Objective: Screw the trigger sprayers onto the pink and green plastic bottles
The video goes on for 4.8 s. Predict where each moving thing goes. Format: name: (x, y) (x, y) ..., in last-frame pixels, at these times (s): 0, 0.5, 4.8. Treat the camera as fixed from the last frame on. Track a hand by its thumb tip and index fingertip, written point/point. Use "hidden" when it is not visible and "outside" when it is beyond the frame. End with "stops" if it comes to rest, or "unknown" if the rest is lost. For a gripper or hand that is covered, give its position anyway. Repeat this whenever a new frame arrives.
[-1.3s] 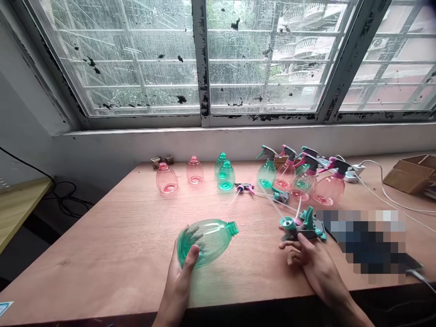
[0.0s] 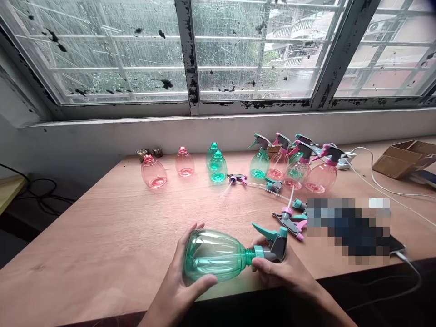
green plastic bottle: (217, 255) (219, 255) (223, 264)
left hand: (213, 269)/(196, 226) (224, 285)/(194, 221) (203, 295)/(197, 229)

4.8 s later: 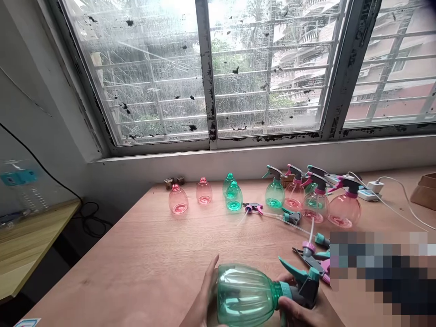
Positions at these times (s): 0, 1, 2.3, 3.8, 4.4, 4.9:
left hand: (227, 322)/(219, 255) outside/(223, 257) (233, 326)/(222, 257) outside/(218, 254) (238, 325)/(225, 260) (237, 326)/(224, 257)

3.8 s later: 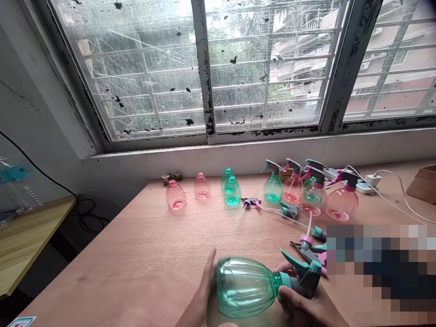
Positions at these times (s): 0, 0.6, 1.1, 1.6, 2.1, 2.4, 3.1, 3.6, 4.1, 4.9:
left hand: outside/(215, 250) (235, 319)/(222, 255) (234, 321)/(221, 252) (235, 321)/(221, 252) (235, 316)/(219, 250) (233, 322)/(221, 254) (237, 324)/(218, 250) (235, 324)/(217, 251) (235, 326)/(217, 250) outside/(222, 253)

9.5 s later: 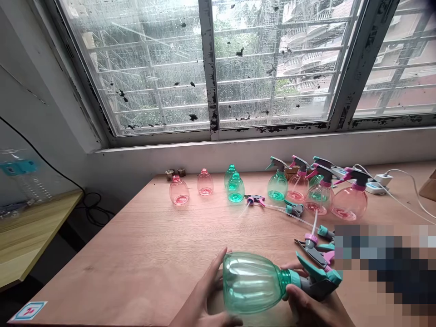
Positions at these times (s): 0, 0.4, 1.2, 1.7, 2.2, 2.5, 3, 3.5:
left hand: (238, 323)/(226, 252) outside/(231, 254) outside/(223, 249) outside/(225, 251) outside/(222, 251) (237, 316)/(222, 249) (237, 323)/(220, 248) (238, 321)/(220, 249)
right hand: (289, 282)/(281, 273) (288, 282)/(281, 273) (288, 283)/(282, 273) (286, 286)/(278, 278) (286, 286)/(278, 278) (285, 286)/(277, 278) (285, 286)/(277, 274) (282, 289)/(278, 274)

